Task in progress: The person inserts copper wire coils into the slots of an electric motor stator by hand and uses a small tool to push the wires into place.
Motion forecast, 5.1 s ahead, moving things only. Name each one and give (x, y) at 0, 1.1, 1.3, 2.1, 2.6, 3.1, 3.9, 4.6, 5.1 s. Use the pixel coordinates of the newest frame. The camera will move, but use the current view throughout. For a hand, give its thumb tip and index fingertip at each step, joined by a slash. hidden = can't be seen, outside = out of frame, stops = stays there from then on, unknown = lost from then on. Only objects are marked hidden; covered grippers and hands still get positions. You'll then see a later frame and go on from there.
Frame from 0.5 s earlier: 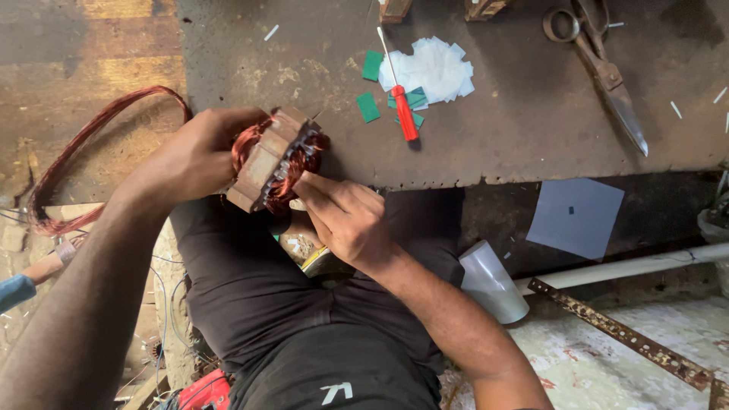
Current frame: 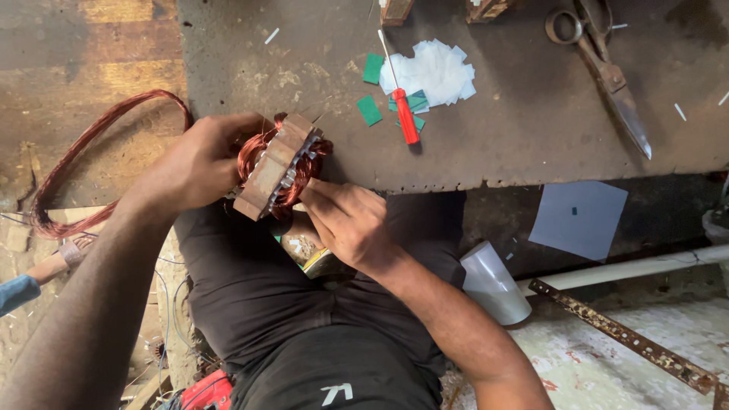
motor stator with copper coils: (279, 166) (277, 169) (286, 164) (263, 184) (235, 190) (259, 177) (271, 167) (264, 178) (284, 179)
left hand: (268, 151)/(276, 135) (260, 112)/(237, 103) (316, 143)/(287, 141) (300, 183)/(300, 146) (252, 198)/(267, 161) (278, 183)/(291, 156) (296, 173)/(304, 146) (288, 180)/(275, 109) (280, 230)/(255, 178)
right hand: (307, 202)/(306, 189) (325, 198)/(327, 185) (293, 215)/(290, 198) (338, 219)/(335, 219) (312, 237)/(310, 224) (287, 224)/(258, 205) (272, 211)/(253, 203) (302, 222)/(292, 197) (308, 217)/(309, 174)

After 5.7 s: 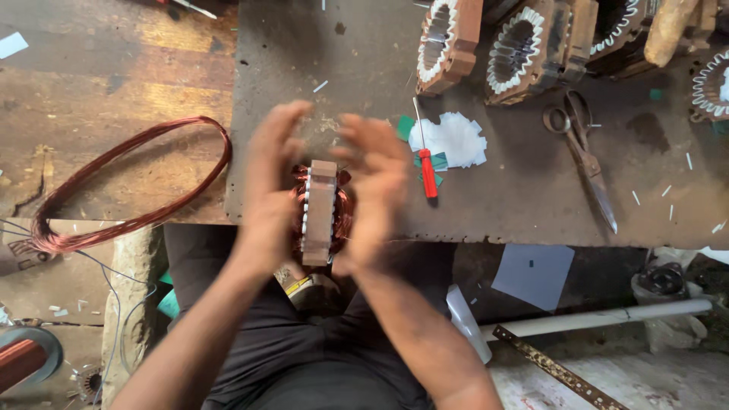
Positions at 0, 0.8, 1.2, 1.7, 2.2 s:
motor stator with copper coils: (320, 213) (318, 254) (308, 213) (324, 210) (327, 212)
small red-handled screwdriver: (425, 154) (425, 154) (436, 172) (346, 273) (338, 259)
left hand: (300, 195)/(287, 109) (315, 256)/(299, 214) (305, 193)/(290, 152) (344, 206)/(323, 177) (343, 212)/(315, 179)
right hand: (394, 180)/(371, 127) (389, 189)/(388, 170) (427, 184)/(441, 160) (348, 277)/(343, 254) (333, 264)/(329, 242)

